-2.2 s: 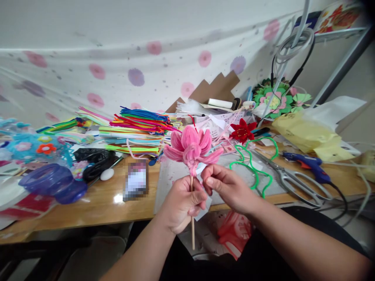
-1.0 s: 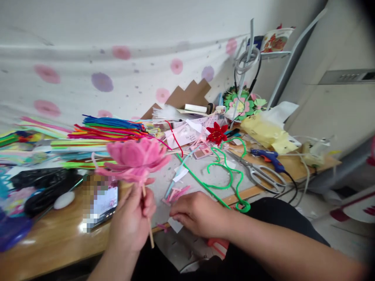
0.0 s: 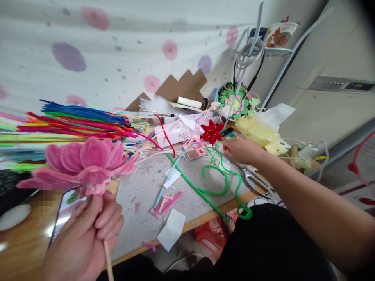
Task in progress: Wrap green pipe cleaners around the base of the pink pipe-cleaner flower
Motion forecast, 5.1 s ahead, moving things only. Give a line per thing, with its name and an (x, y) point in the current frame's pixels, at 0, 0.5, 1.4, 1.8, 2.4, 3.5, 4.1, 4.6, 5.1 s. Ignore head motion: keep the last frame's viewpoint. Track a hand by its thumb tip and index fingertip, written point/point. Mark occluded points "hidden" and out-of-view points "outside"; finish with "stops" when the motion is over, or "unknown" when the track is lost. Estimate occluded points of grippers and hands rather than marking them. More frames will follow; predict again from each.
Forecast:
pink pipe-cleaner flower on a wooden stick: (89, 167) (88, 170) (111, 180) (132, 174) (143, 162) (167, 170) (168, 172) stops
long green pipe cleaner: (196, 190) (196, 190) (191, 192) (201, 185) (267, 100) (231, 169) (244, 165) (248, 171) (251, 173)
curled green pipe cleaner: (238, 184) (238, 157) (230, 151) stops
left hand: (109, 196)/(109, 201) (112, 198)/(118, 198) (131, 208)/(136, 203) (145, 202)/(152, 198) (154, 187)/(162, 184) (164, 193)/(168, 203) (175, 197)/(170, 209) (182, 203)/(179, 219) (175, 198)/(175, 210)
right hand: (226, 157)/(226, 155) (231, 140)/(228, 142) (203, 211)/(195, 203) (218, 193)/(208, 188) (258, 123)/(262, 117) (182, 197)/(189, 201) (180, 198)/(188, 202) (181, 200)/(190, 206) (185, 196)/(185, 196)

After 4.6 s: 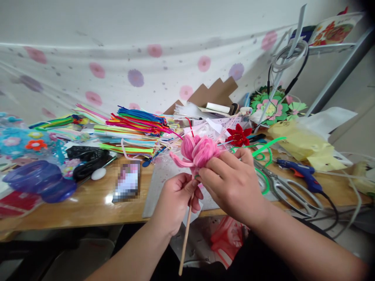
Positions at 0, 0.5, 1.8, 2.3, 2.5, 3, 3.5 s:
pink pipe-cleaner flower on a wooden stick: (196, 154) (195, 154) (192, 153) (204, 148) (218, 135) (205, 133) (193, 140)
long green pipe cleaner: (257, 152) (259, 152) (180, 225) (214, 211) (209, 201) (198, 175) (197, 178)
left hand: (201, 178)/(198, 189) (197, 175)/(196, 184) (190, 171)/(193, 191) (202, 171)/(201, 181) (190, 165)/(189, 174) (197, 147)/(197, 155) (192, 144)/(197, 151)
right hand: (201, 172)/(208, 180) (204, 169)/(204, 172) (197, 184)/(185, 171) (198, 176)/(192, 164) (212, 156)/(218, 150) (207, 142)/(212, 146) (207, 155)/(200, 150)

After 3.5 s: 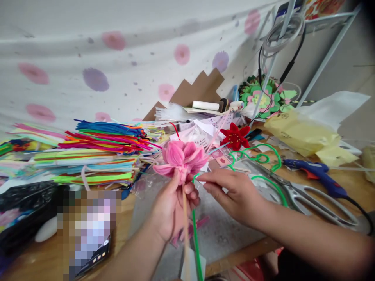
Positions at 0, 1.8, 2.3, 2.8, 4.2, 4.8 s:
pink pipe-cleaner flower on a wooden stick: (182, 161) (180, 162) (187, 162) (179, 183) (194, 206) (216, 169)
long green pipe cleaner: (196, 234) (190, 245) (192, 262) outside outside outside
left hand: (181, 168)/(190, 178) (177, 179)/(186, 190) (193, 182)/(194, 203) (197, 201)/(185, 241) (201, 226)/(188, 182) (173, 209)/(175, 197)
right hand: (206, 186)/(194, 182) (183, 201)/(190, 198) (196, 206)/(180, 167) (193, 193)/(170, 179) (180, 214)/(186, 188) (212, 166)/(210, 158)

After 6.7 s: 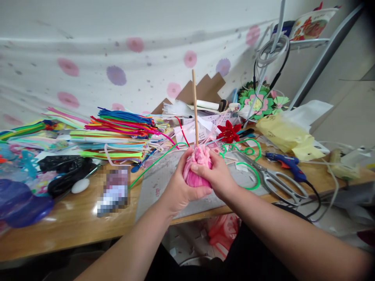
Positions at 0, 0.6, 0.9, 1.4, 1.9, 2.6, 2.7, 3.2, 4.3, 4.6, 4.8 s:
pink pipe-cleaner flower on a wooden stick: (198, 166) (195, 169) (196, 169) (195, 168) (188, 175) (204, 196) (204, 193) (198, 189) (153, 245) (120, 216) (101, 199)
left hand: (212, 191)/(194, 149) (210, 197)/(186, 150) (210, 195)/(188, 152) (201, 173)/(200, 156) (198, 175)/(193, 157) (215, 197)/(214, 170) (217, 206)/(213, 167) (213, 200)/(208, 172) (161, 251)/(162, 240) unknown
right hand: (191, 168)/(195, 160) (184, 195)/(188, 164) (183, 189)/(190, 169) (187, 191)/(189, 176) (182, 196)/(188, 145) (188, 181)/(181, 177) (191, 172)/(184, 169) (191, 161)/(184, 155) (144, 219)/(156, 217) (129, 194)/(120, 195) (162, 152)/(157, 147)

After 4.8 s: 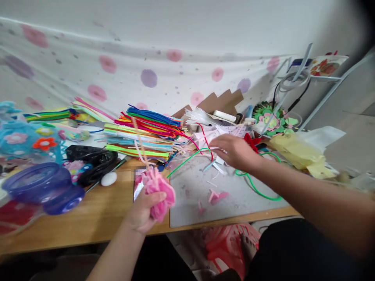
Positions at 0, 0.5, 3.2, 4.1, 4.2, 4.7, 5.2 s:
pink pipe-cleaner flower on a wooden stick: (157, 190) (188, 186) (85, 214) stops
left hand: (171, 196)/(169, 188) (194, 193)/(192, 178) (103, 209)/(87, 200) (103, 211)/(87, 204) (100, 210)/(86, 204) (103, 211)/(88, 202) (104, 209)/(88, 199)
right hand: (209, 153)/(202, 148) (187, 163)/(183, 163) (152, 189)/(148, 188) (120, 268)/(116, 275) (124, 257)/(125, 260) (157, 175)/(153, 174) (155, 173)/(151, 172)

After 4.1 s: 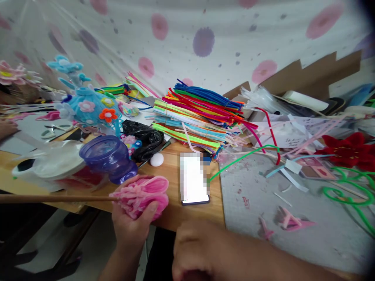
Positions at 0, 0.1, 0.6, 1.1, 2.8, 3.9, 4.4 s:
right hand: outside (189, 277)/(189, 278) (208, 167)/(203, 165) (204, 163)/(200, 160) (202, 186)/(197, 186) (201, 168)/(195, 163) (219, 186)/(214, 187)

